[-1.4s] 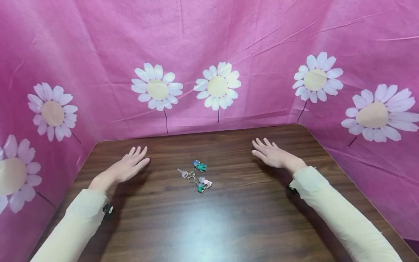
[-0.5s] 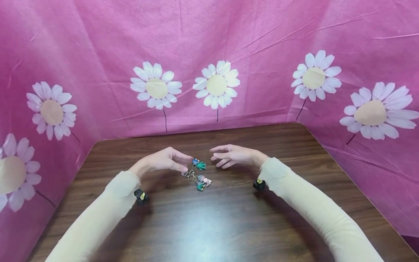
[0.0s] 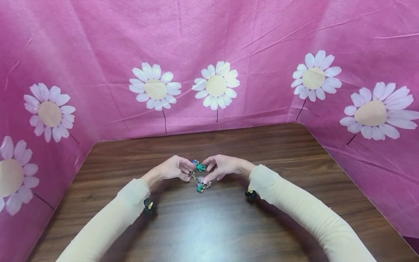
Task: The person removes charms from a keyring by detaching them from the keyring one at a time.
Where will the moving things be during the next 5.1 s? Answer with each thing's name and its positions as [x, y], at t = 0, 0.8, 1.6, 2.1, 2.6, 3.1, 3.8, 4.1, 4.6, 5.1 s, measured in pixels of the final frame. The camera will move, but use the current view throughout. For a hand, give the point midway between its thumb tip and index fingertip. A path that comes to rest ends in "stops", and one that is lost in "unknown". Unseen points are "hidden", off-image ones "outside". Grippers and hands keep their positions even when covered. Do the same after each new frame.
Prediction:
keyring with key and charms: [196, 178] [197, 177] [194, 177] [193, 178] [192, 181] [195, 180] [210, 177] [217, 180] [219, 181] [219, 177]
small blue charm: [196, 162] [194, 163] [194, 166] [192, 168] [189, 182] [191, 181] hidden hidden hidden [227, 164]
left hand: [196, 176] [196, 178] [189, 182] [185, 181] [190, 181] [197, 172] [210, 163] [214, 174] [215, 170] [213, 169]
right hand: [207, 173] [204, 175] [205, 176] [205, 176] [204, 177] [206, 174] [211, 173] [218, 174] [218, 176] [218, 171]

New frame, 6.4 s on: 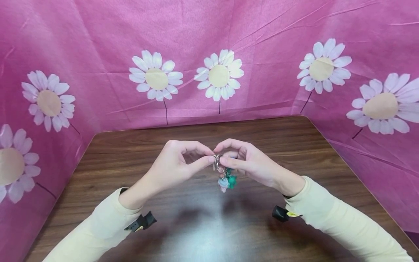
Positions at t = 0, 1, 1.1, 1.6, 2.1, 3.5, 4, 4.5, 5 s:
keyring with key and charms: [223, 172] [208, 172] [208, 172] [209, 172] [211, 174] [215, 177] [215, 179] [214, 188] [214, 180]
small blue charm: hidden [217, 181] [218, 181] [233, 158] [234, 159] hidden [236, 177] hidden hidden
left hand: [218, 161] [213, 157] [213, 157] [212, 162] [212, 164] [218, 171] [216, 176] [216, 184] [217, 177]
right hand: [221, 158] [215, 174] [216, 173] [220, 163] [219, 165] [221, 171] [220, 173] [221, 182] [220, 174]

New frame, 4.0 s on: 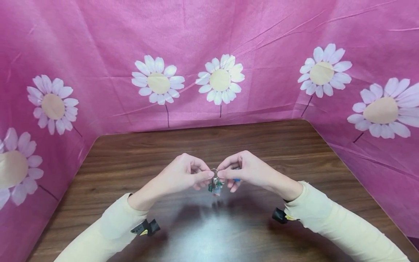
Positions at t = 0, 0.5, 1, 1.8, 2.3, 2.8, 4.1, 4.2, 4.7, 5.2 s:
keyring with key and charms: [215, 182] [215, 191] [215, 183] [214, 180] [215, 185] [217, 180] [216, 183] [216, 180] [209, 184] [205, 190]
small blue charm: [237, 180] hidden hidden [236, 178] [235, 170] [235, 177] [235, 179] [235, 177] [234, 176] [235, 180]
right hand: [221, 177] [222, 185] [221, 177] [222, 173] [220, 177] [221, 173] [220, 174] [220, 172] [219, 170] [220, 176]

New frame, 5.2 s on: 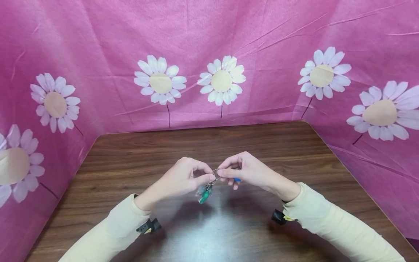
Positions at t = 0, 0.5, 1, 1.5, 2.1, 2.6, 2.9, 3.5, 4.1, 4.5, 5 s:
small blue charm: [237, 179] [235, 175] [238, 176] [238, 179] [236, 181] [233, 174] [236, 169] [240, 165] [240, 162] stops
left hand: [219, 182] [220, 175] [219, 179] [220, 184] [220, 189] [218, 181] [211, 179] [204, 181] stops
right hand: [221, 175] [221, 168] [223, 170] [224, 176] [222, 179] [223, 167] [232, 160] [240, 156] [242, 153] [244, 152] [245, 152]

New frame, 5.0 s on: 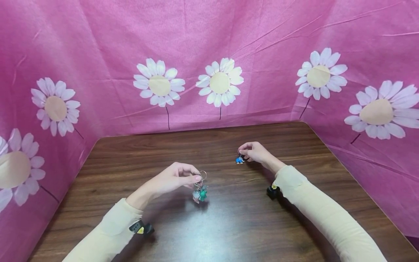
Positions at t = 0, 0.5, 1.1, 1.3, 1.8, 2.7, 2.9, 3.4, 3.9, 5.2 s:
keyring with key and charms: [200, 189] [200, 190] [200, 190] [201, 189] [210, 178] [214, 187] [216, 186] [212, 181] [212, 178] [214, 178]
left hand: [205, 183] [205, 183] [205, 183] [206, 181] [215, 172] [216, 178] [217, 179] [213, 171] [213, 169] [215, 173]
right hand: [244, 152] [243, 152] [245, 152] [246, 151] [222, 169] [220, 178] [219, 177] [218, 181] [218, 174] [221, 171]

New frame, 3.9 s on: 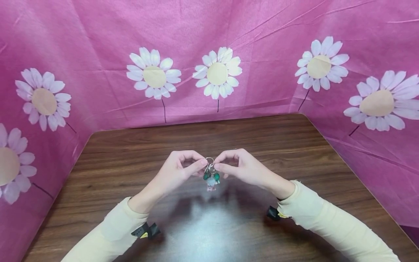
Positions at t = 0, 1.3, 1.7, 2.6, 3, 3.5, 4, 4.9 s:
keyring with key and charms: [211, 174] [213, 174] [213, 173] [215, 176] [216, 175] [212, 176] [214, 188] [215, 184]
left hand: [212, 165] [213, 168] [213, 169] [213, 169] [213, 169] [212, 172] [216, 183] [221, 178]
right hand: [217, 169] [219, 166] [219, 165] [219, 166] [218, 169] [220, 174] [221, 179] [221, 171]

